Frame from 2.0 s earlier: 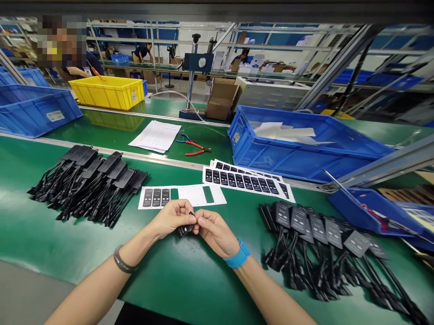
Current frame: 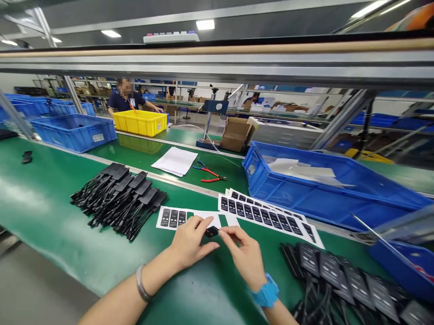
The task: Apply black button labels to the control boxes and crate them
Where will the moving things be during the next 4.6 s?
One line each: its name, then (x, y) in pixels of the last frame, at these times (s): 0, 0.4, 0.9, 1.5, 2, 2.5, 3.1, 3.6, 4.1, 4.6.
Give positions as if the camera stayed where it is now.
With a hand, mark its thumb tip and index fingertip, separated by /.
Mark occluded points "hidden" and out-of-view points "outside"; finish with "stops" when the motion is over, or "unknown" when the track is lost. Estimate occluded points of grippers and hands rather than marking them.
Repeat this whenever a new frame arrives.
black control box with cables: hidden hidden (194, 210) (225, 246) (226, 245) (227, 247) (217, 237) (229, 234) (307, 255) hidden
black button label: (212, 232) (220, 231) (226, 237) (225, 247) (224, 248) (224, 249) (215, 236) (227, 234) hidden hidden
left hand: (214, 241)/(213, 218) (152, 197)/(152, 191) (199, 220)/(195, 211) (222, 265)/(223, 242) (227, 263)/(224, 244) (229, 266)/(226, 246) (219, 240)/(216, 236) (215, 235)/(217, 228) (176, 223)/(185, 203) (182, 219)/(185, 215)
right hand: (219, 230)/(218, 233) (232, 233)/(230, 234) (237, 232)/(236, 235) (228, 234)/(228, 236) (227, 237)/(228, 237) (228, 237)/(229, 239) (217, 244)/(214, 223) (223, 247)/(225, 217) (247, 227)/(240, 215) (187, 216)/(184, 213)

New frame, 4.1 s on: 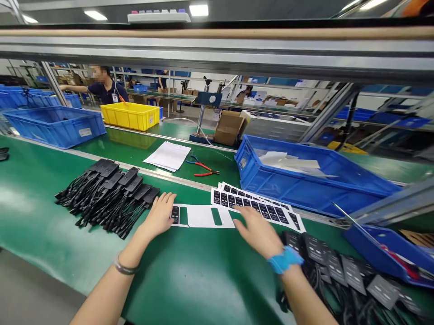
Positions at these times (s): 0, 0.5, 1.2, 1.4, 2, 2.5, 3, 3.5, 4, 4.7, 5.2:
white label sheet with cut-out windows: (197, 216) (186, 219) (189, 211) (189, 211) (189, 211) (189, 211) (189, 211) (189, 211) (189, 211) (189, 211) (190, 216)
black control box with cables: hidden hidden hidden hidden (206, 228) (215, 239) (214, 239) (209, 230) (206, 230) (297, 232) hidden
black button label: (175, 215) (181, 216) (212, 216) (216, 218) (220, 234) (215, 239) (215, 239) (209, 230) (206, 228) hidden hidden
left hand: (170, 218)/(178, 198) (175, 214)/(178, 210) (153, 197)/(157, 192) (156, 197)/(160, 191) (212, 243)/(209, 225) (220, 257)/(219, 234) (220, 255)/(218, 235) (210, 230)/(211, 227) (209, 235)/(208, 229) (202, 239)/(201, 223) (192, 230)/(197, 228)
right hand: (238, 219)/(232, 208) (180, 210)/(178, 208) (222, 215)/(222, 213) (226, 219)/(225, 216) (225, 223)/(223, 225) (218, 228)/(216, 227) (218, 228)/(216, 226) (204, 238)/(211, 215) (210, 235)/(205, 219) (286, 232)/(281, 218) (171, 209)/(175, 201)

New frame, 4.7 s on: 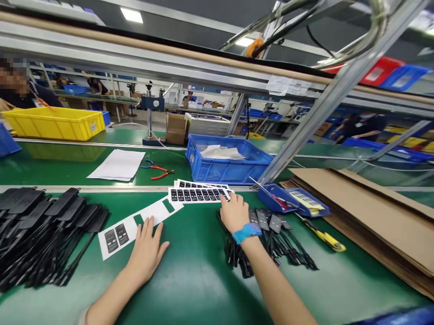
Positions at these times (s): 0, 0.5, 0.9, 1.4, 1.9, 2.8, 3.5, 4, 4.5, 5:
white label sheet with cut-out windows: (141, 223) (147, 222) (160, 223) (163, 218) (154, 212) (164, 215) stops
black control box with cables: (98, 219) (98, 219) (98, 219) (98, 219) (98, 219) (150, 230) (167, 230) (169, 231) (169, 231) (162, 226)
black button label: (122, 235) (122, 235) (122, 235) (143, 227) (153, 215) (159, 234) (168, 228) (170, 231) (170, 231) (162, 226)
left hand: (165, 240)/(163, 224) (153, 235)/(159, 231) (121, 235)/(127, 219) (142, 223)/(140, 224) (127, 217)/(132, 211) (160, 234)/(152, 230) (168, 250)/(169, 228) (171, 244)/(171, 229) (174, 246)/(173, 229) (164, 226)/(164, 221)
right hand: (224, 207)/(220, 197) (130, 222)/(133, 212) (130, 230)/(134, 219) (143, 216)/(140, 215) (161, 212)/(160, 215) (165, 229)/(165, 234) (170, 218)/(172, 222) (170, 219)/(172, 222) (171, 220)/(173, 223) (161, 239)/(162, 212)

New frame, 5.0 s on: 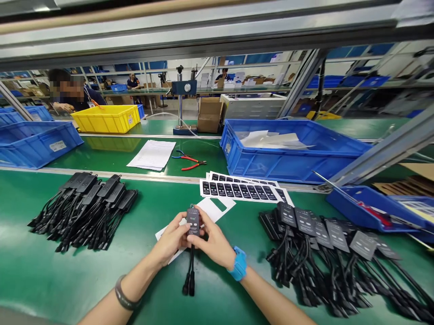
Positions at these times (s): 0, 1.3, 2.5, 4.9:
white label sheet with cut-out windows: (200, 215) (192, 224) (185, 214) (217, 157)
black control box with cables: (193, 223) (287, 216) (287, 216) hidden
black button label: (193, 223) (287, 216) (287, 216) hidden
left hand: (194, 222)/(195, 216) (168, 254)/(168, 223) (165, 201)/(165, 210) (171, 217)/(175, 216)
right hand: (191, 234)/(192, 206) (204, 226)/(197, 216) (198, 218)/(196, 191) unknown

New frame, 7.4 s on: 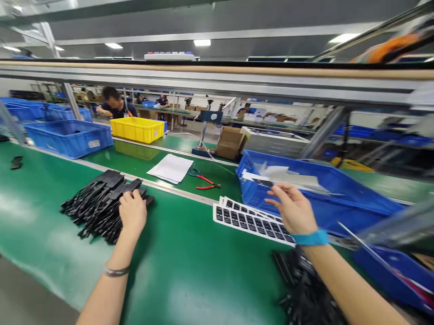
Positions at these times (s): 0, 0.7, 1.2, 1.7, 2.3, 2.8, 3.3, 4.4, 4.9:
black control box with cables: (146, 202) (146, 202) (142, 198) (138, 194) (182, 208) (217, 256) (222, 265) (213, 256) (210, 250)
black button label: (263, 183) (288, 189) (370, 214) (281, 250) (236, 237) (228, 258) (226, 262) (217, 254) (217, 251)
left hand: (144, 200)/(138, 193) (253, 204)/(259, 185) (283, 173)/(289, 159) (146, 197)/(144, 192) (184, 214)/(186, 215) (227, 275)/(222, 253) (231, 276)/(228, 259) (219, 256)/(215, 249) (219, 254)/(209, 242)
right hand: (272, 187)/(276, 188) (301, 203)/(300, 204) (417, 236)/(400, 229) (305, 254)/(296, 251) (253, 239)/(250, 239) (232, 243)/(233, 247) (228, 248)/(229, 252) (214, 266)/(215, 235) (212, 264)/(219, 234)

